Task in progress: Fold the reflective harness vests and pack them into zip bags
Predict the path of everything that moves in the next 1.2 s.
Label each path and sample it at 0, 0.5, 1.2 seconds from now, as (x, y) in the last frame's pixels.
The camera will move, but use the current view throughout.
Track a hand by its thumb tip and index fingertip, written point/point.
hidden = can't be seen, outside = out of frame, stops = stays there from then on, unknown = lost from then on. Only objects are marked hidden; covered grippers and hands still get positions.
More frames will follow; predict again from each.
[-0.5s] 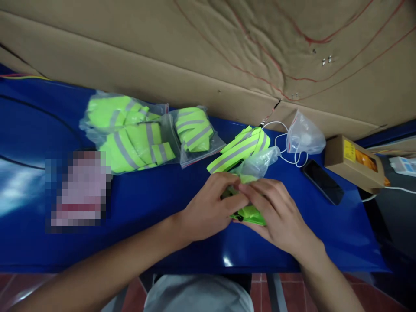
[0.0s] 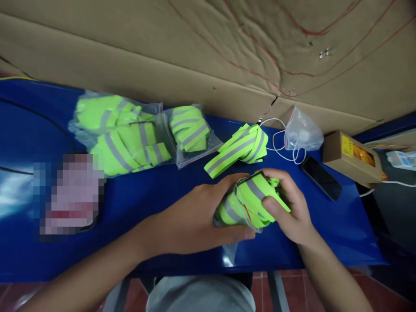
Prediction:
left hand: (250, 230)/(252, 179) (254, 239)/(254, 171) (249, 199)/(249, 177)
right hand: (259, 200)/(258, 172) (271, 202)/(271, 177) (255, 196)/(256, 171)

